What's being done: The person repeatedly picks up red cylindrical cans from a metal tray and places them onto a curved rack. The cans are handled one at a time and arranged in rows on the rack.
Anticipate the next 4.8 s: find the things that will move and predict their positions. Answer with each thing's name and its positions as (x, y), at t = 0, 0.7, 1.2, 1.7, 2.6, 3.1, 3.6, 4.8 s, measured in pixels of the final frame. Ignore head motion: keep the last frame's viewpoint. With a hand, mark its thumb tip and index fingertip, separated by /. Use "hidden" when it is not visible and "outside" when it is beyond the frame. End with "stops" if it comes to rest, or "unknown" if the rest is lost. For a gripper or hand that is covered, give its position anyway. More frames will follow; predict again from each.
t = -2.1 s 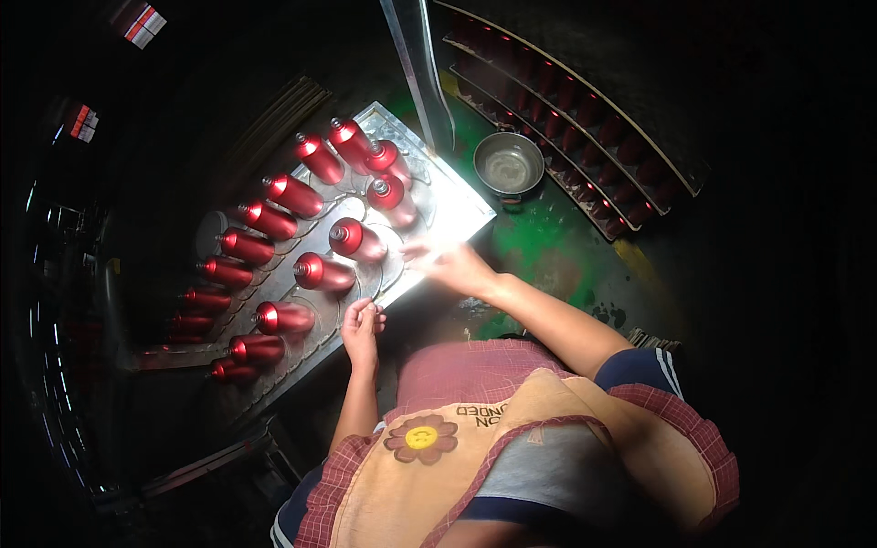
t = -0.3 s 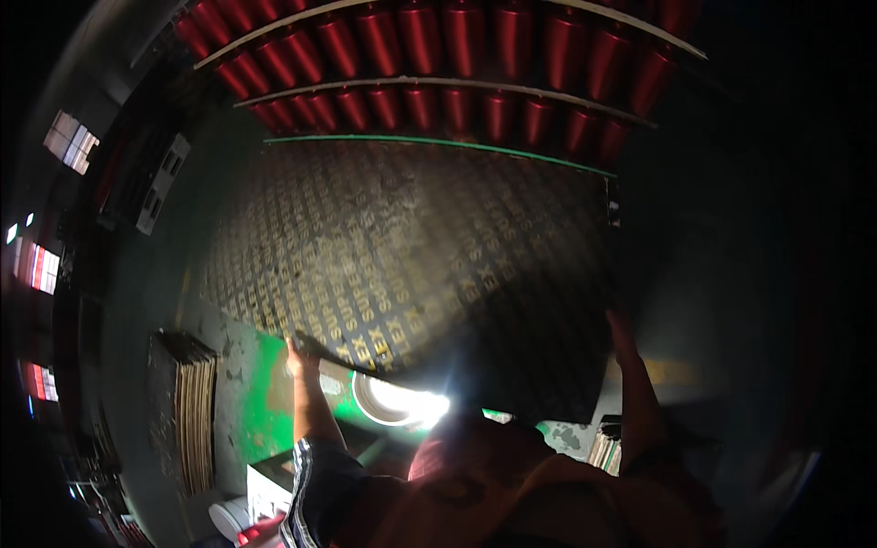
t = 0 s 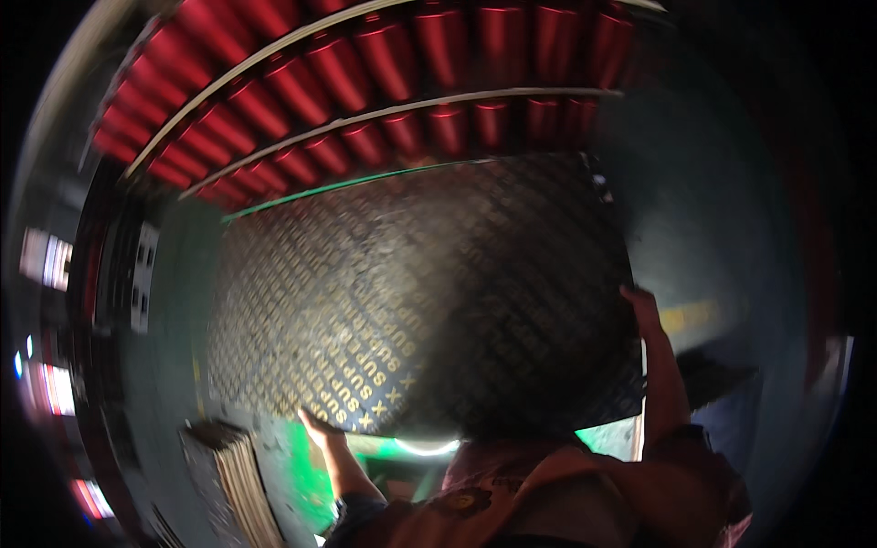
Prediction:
black SUPERPLEX plywood board: (425, 295) (445, 284) (455, 219) (556, 256) (455, 293) (454, 280) (473, 275) (347, 190)
left hand: (296, 411)/(309, 397) (346, 376)/(348, 366) (427, 322)/(429, 318) (464, 338)/(464, 338) (358, 207)/(356, 210) (399, 210)/(400, 215) (422, 214)/(424, 213) (314, 206)/(312, 195)
right hand: (622, 287)/(617, 292) (623, 279)/(621, 282) (597, 325)/(598, 314) (555, 414)/(556, 408) (398, 328)/(400, 341) (405, 313)/(406, 306) (429, 327)/(430, 320) (322, 203)/(318, 192)

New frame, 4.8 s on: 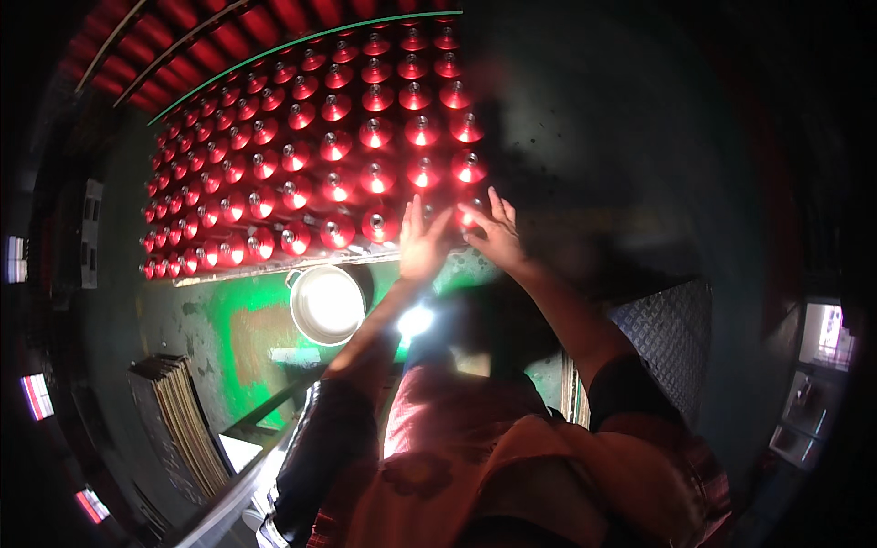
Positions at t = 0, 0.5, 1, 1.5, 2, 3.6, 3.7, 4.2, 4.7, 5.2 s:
red metal can: (428, 219) (434, 231) (328, 381) (267, 367) (255, 365) hidden hidden hidden hidden hidden
red metal can: (473, 219) (497, 219) (424, 313) (305, 346) (307, 349) hidden hidden hidden hidden hidden
red metal can: hidden hidden hidden hidden hidden (282, 531) (286, 528) outside stops
left hand: (445, 243)/(449, 213) (452, 250)/(454, 228) (303, 360)/(300, 342) (280, 333)/(280, 331) (286, 341)/(286, 339) outside outside outside outside outside
right hand: (469, 238)/(465, 207) (492, 237)/(486, 212) (432, 267)/(414, 262) (297, 326)/(290, 330) (295, 336)/(288, 334) outside outside outside outside outside

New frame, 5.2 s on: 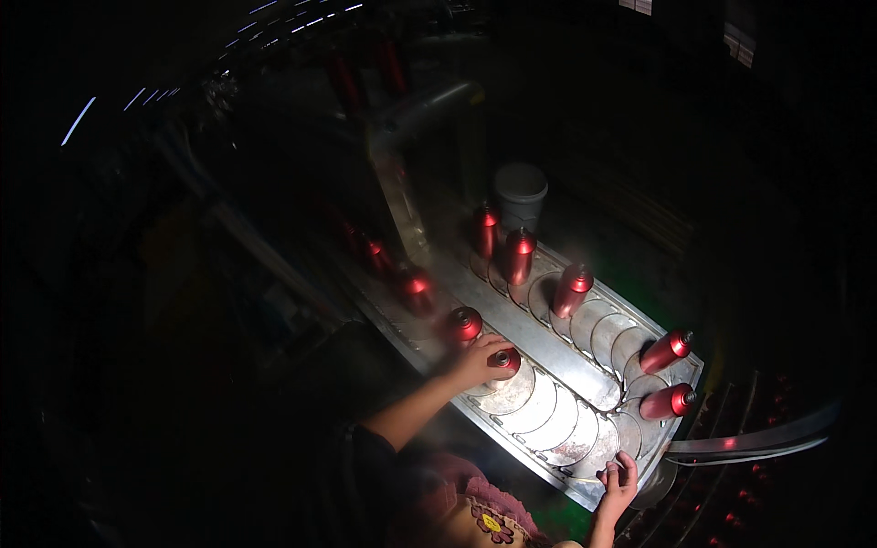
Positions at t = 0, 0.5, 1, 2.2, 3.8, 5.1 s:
left hand: (510, 373)/(512, 349) (497, 362)/(492, 337) (494, 530)/(490, 536) unknown
right hand: (612, 467)/(623, 453) outside/(598, 544) outside unknown

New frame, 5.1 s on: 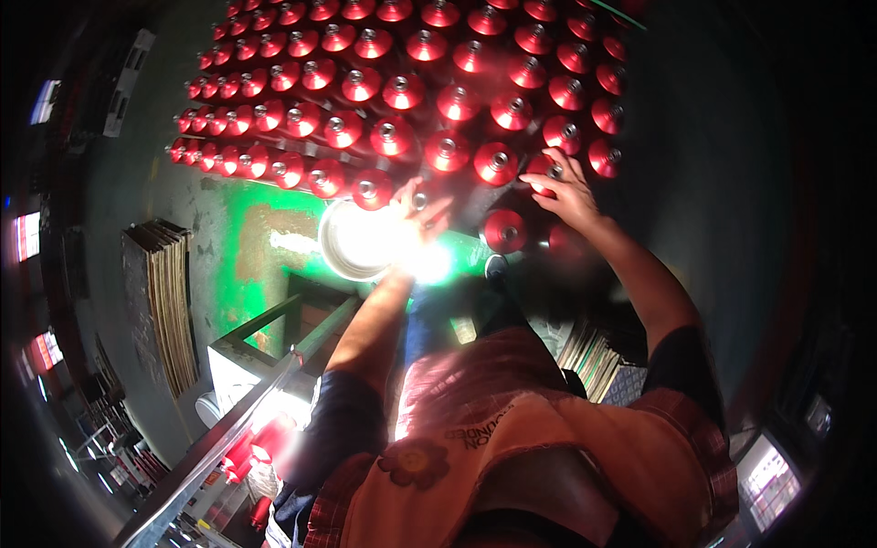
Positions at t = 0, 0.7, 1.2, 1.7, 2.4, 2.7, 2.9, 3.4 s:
red metal can: (422, 204) (295, 326) (267, 302) (283, 310) (436, 210) (450, 222) (446, 216) (388, 187)
red metal can: (547, 174) (370, 301) (331, 299) (397, 289) (578, 188) (561, 196) (559, 194) (502, 162)
left hand: (446, 221)/(447, 202) (284, 293)/(308, 284) (283, 286)/(296, 277) (292, 282)/(308, 271) (463, 222)/(459, 204) (469, 236)/(477, 219) (456, 247)/(460, 228) (412, 203)/(407, 185)
right hand: (541, 198)/(526, 179) (408, 245)/(383, 251) (335, 264)/(316, 265) (436, 240)/(411, 227) (566, 208)/(557, 191) (554, 220)/(543, 204) (552, 216)/(537, 197) (501, 189)/(482, 171)

